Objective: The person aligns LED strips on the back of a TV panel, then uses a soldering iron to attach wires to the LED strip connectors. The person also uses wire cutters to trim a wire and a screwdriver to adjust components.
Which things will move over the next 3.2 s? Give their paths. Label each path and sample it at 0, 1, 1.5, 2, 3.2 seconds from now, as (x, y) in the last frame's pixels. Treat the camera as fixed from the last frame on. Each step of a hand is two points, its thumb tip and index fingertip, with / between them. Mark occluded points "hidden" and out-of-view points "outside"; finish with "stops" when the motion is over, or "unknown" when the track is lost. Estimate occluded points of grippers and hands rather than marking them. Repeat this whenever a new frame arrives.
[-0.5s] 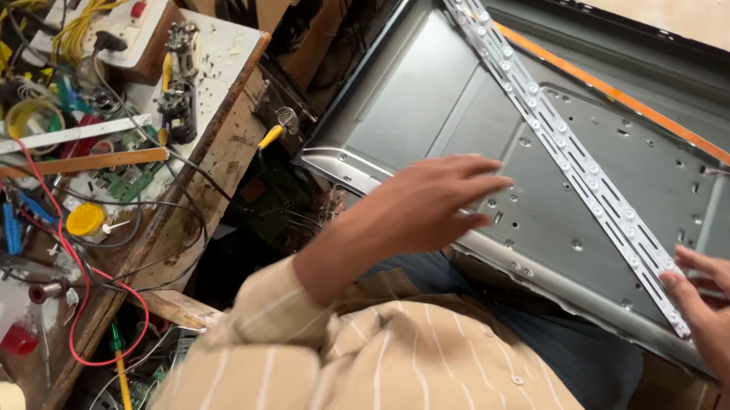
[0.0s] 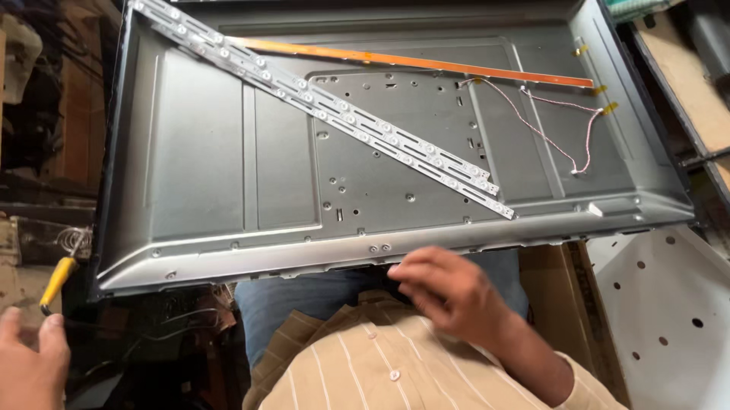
yellow-handled soldering iron: (65, 269) outside (241, 282) (250, 303) (85, 206)
left hand: (57, 298)/(20, 307) (36, 346)/(34, 348) (335, 351)/(324, 345) outside outside
right hand: (403, 288)/(394, 273) (388, 305)/(370, 292) (277, 317)/(241, 298) (262, 329)/(240, 312) (73, 204)/(67, 200)

